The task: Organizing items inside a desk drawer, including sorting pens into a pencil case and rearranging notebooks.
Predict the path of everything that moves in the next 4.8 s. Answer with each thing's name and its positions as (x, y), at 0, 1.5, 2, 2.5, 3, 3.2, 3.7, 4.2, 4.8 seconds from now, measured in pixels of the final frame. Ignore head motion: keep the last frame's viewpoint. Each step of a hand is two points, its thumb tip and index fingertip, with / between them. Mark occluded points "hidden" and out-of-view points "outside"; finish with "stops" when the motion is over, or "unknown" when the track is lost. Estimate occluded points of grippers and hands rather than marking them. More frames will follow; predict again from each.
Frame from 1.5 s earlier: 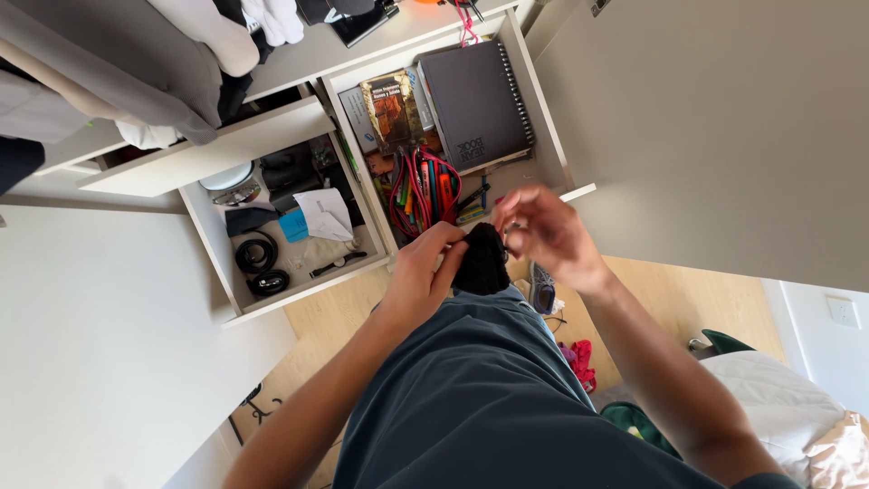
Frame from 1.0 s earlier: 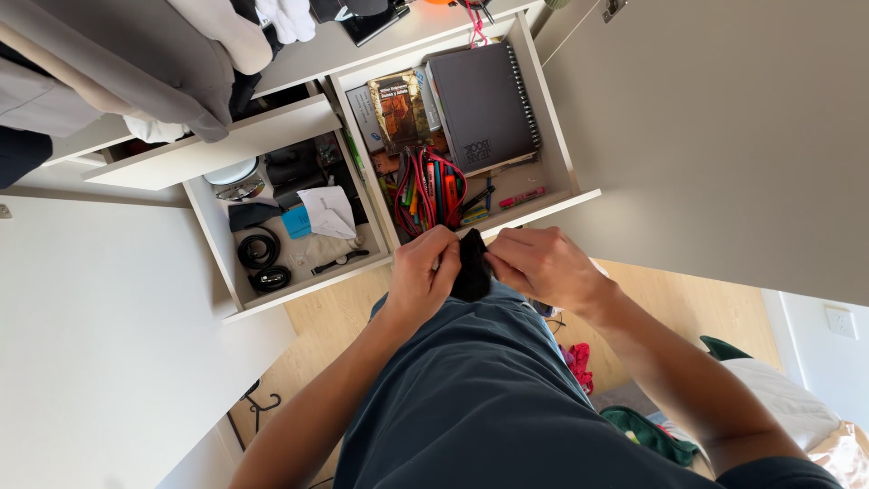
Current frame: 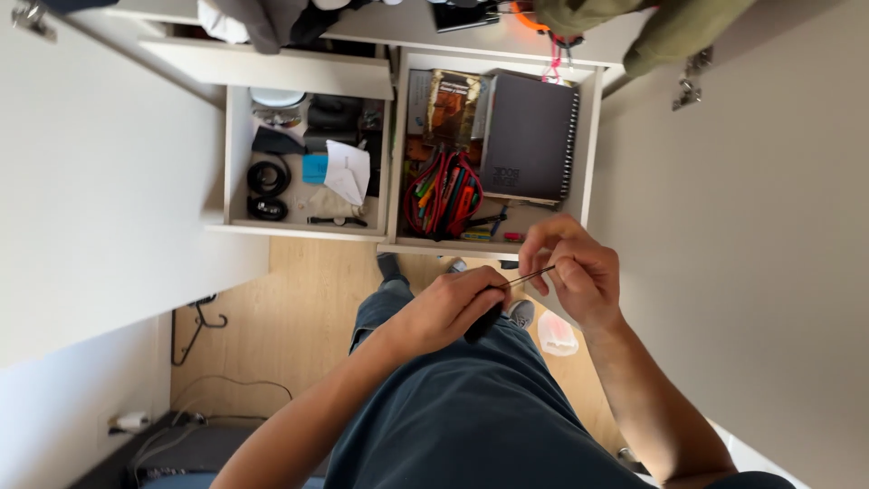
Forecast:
small black drawstring pouch: (483, 321) (304, 176) (299, 180) (295, 207) stops
bunch of green, black and blue pens: (490, 220) (490, 220) (490, 220) (490, 220) (490, 220) (490, 220) (490, 220) (490, 220) (481, 238)
left hand: (498, 292)/(511, 293) (298, 204)/(300, 199) (306, 210)/(306, 211) (272, 202)/(274, 199) (270, 213)/(269, 204) (264, 212)/(266, 201) (328, 176)/(330, 152) (496, 232)/(499, 227) (464, 242)/(465, 239)
right hand: (551, 257)/(557, 289) (312, 181)/(308, 174) (302, 178)/(298, 175) (301, 201)/(300, 202) (298, 193)/(296, 184) (292, 194)/(293, 181) (367, 173)/(369, 158) (549, 247)/(548, 237) (539, 229)/(535, 225)

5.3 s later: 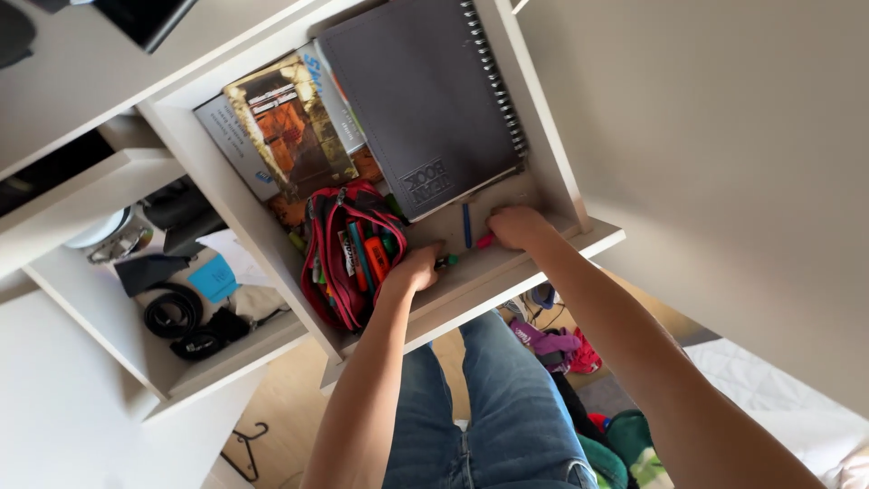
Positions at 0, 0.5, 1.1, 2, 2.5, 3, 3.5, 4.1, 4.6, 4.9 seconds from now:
pink and green highlighters: (487, 240) (494, 226) (524, 226) (565, 215) (565, 209) (528, 213) (386, 226) (364, 247) (359, 271) (359, 271)
bunch of green, black and blue pens: (445, 261) (461, 230) (476, 214) (477, 207) (538, 216) (507, 236) (367, 253) (363, 256) (370, 256) (370, 256)
left hand: (441, 273)/(441, 244) (461, 241)/(449, 227) (461, 215)/(457, 217) (472, 223)/(469, 228) (545, 228)/(533, 224) (484, 264)/(479, 253) (374, 298)/(357, 275) (352, 318)/(353, 309) (338, 296)/(334, 295) (342, 302)/(324, 286)
right hand: (494, 238)/(497, 233) (512, 225)/(518, 225) (541, 231)/(541, 222) (556, 225)/(559, 231) (550, 219)/(551, 233) (500, 211)/(495, 234) (348, 251)/(354, 253) (343, 281)/(367, 267) (434, 244)/(426, 238) (461, 199)/(457, 210)

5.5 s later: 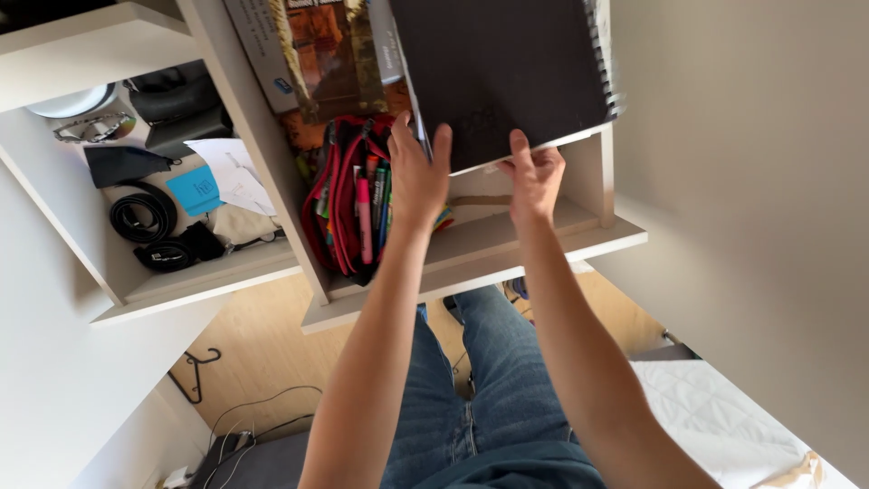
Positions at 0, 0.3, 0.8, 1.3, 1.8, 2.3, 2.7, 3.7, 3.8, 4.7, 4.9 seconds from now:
black spiral notebook: (502, 71) (518, 99) (496, 167) (451, 181) (580, 145) (540, 96) (489, 68) (531, 86) stops
clear plastic packet: hidden hidden hidden (565, 146) (565, 146) (508, 192) (479, 215) (528, 6) (533, 7) (513, 9) (507, 10)
left hand: (446, 128)/(408, 114) (435, 85)/(436, 106) (477, 154)/(439, 169) (473, 231)/(452, 204) (507, 197)/(505, 167) (506, 172)/(508, 170) (432, 237)/(438, 233) (494, 23)/outside (491, 22)/outside unknown
right hand: (521, 138)/(517, 150) (522, 204)/(521, 221) (532, 267)/(533, 245) (495, 325)/(499, 259) (592, 270)/(619, 253) (587, 193)/(597, 164) (507, 150)/(480, 120) (510, 201)/(517, 165) (511, 202)/(518, 166) (500, 215)/(497, 169) (500, 214)/(498, 168)

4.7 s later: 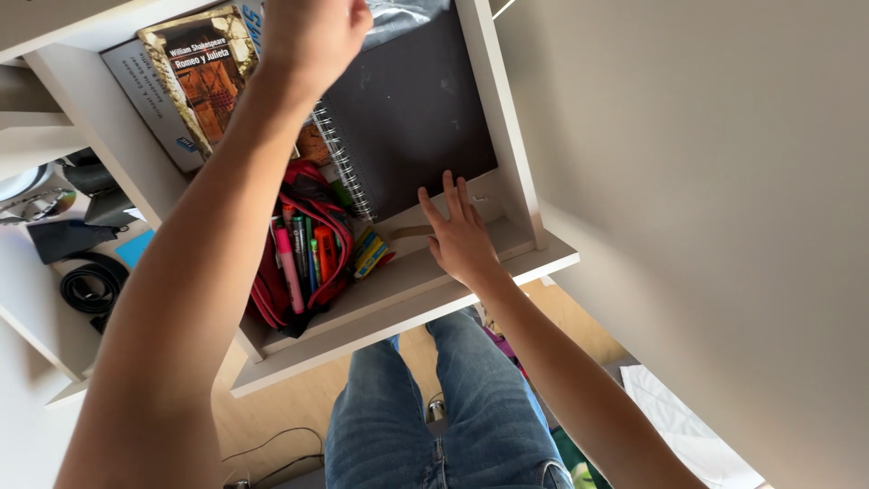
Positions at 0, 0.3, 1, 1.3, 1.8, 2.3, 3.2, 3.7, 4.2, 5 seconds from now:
black spiral notebook: (401, 114) (401, 114) (401, 114) (377, 92) stops
red pencil case: (301, 249) (301, 249) (301, 249) (301, 249) (301, 249) (292, 252) (226, 294) (85, 469) (99, 473) outside
clear plastic packet: (395, 28) (391, 29) (378, 17) stops
small yellow and blue box: (369, 254) (369, 254) (369, 254) (369, 254) (369, 254) (369, 254) (365, 258) (361, 262) (410, 234) (414, 233)
bunch of yellow, purple and red pens: hidden hidden hidden hidden hidden hidden hidden (292, 234) (292, 234) (268, 233)
right hand: (432, 238)/(420, 192) (432, 237)/(420, 191) (453, 188)/(449, 192) (428, 176)/(422, 189) (408, 187)/(402, 212) (412, 287)/(413, 273) (367, 258)/(361, 243) (376, 251)/(355, 250) (423, 232)/(415, 224) (294, 244)/(293, 239)

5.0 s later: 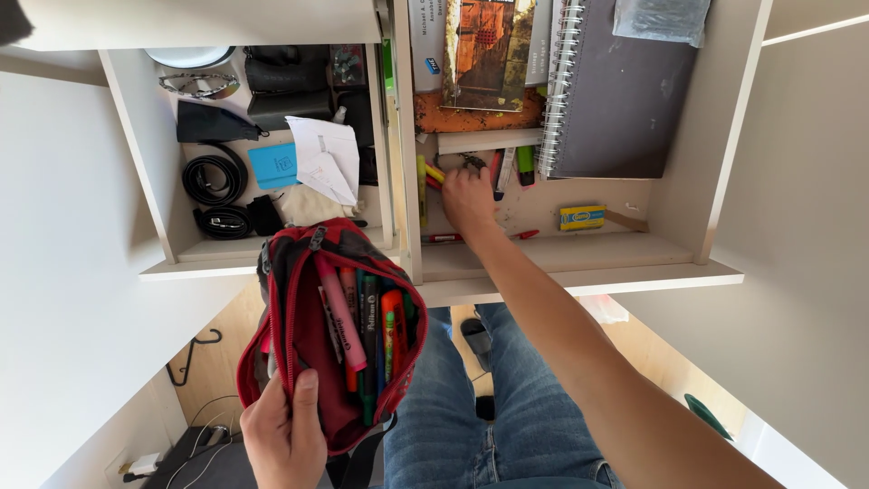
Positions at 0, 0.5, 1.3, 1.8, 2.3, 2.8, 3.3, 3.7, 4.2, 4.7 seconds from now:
red pencil case: (335, 337) (422, 317) (520, 164) (492, 162) (487, 152) (487, 152) (487, 152) (483, 147) (480, 157) (529, 167)
bunch of yellow, purple and red pens: (437, 175) (512, 172) (699, 210) (643, 210) (668, 160) (529, 175) (486, 150) (480, 151) (719, 71) (719, 71)
left hand: (307, 375)/(309, 412) (400, 347)/(392, 392) (513, 158)/(499, 178) (494, 203)/(467, 184) (576, 255)/(582, 227) (481, 166)/(494, 154) (472, 187)/(475, 162) (494, 190)/(493, 164) (481, 191)/(462, 191) (600, 183)/(587, 202)
right hand: (457, 193)/(458, 188) (498, 181)/(505, 188) (698, 222)/(718, 236) (641, 219)/(654, 236) (662, 195)/(645, 208) (517, 183)/(516, 197) (473, 165)/(487, 168) (507, 179)/(498, 169) (532, 204)/(541, 187) (610, 186)/(606, 157)

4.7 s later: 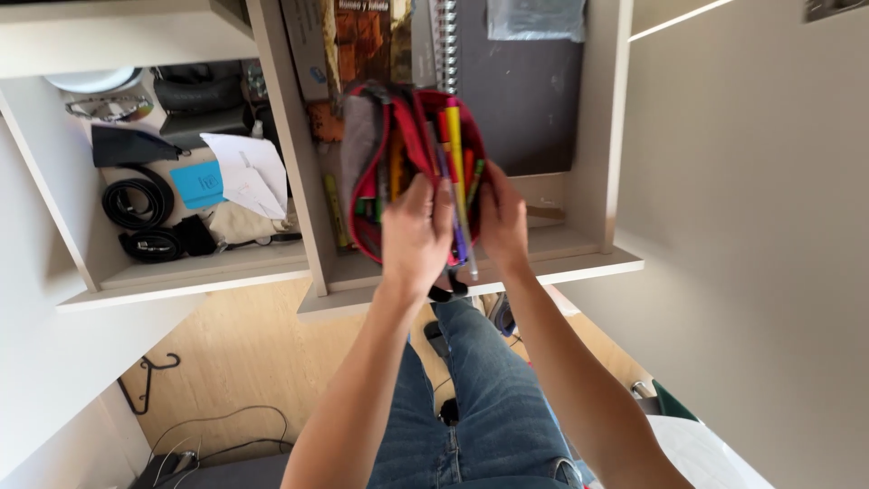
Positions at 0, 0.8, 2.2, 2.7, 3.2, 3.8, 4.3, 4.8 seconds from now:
red pencil case: (414, 170) (565, 53) (563, 68) (563, 68) (563, 68) (563, 68) (560, 43) (560, 55)
bunch of markers, red pen and candy roll: hidden (434, 172) (388, 170) (381, 232) (420, 235) (529, 169) (580, 136) (562, 39)
yellow highlighter: (335, 211) (335, 211) (335, 211) (368, 228) (395, 242) (450, 139) (558, 12) (536, 68)
left hand: (449, 183)/(443, 202) (555, 129)/(543, 113) (368, 175)/(374, 156) (375, 232)/(377, 230) (391, 255)/(386, 246) (464, 155)/(461, 149) (557, 53)/(552, 7) (508, 82)/(500, 98)
right hand: (485, 184)/(479, 156) (616, 134)/(624, 106) (400, 179)/(391, 156) (377, 252)/(378, 221) (416, 248)/(419, 228) (511, 126)/(512, 121) (580, 51)/(573, 70) outside

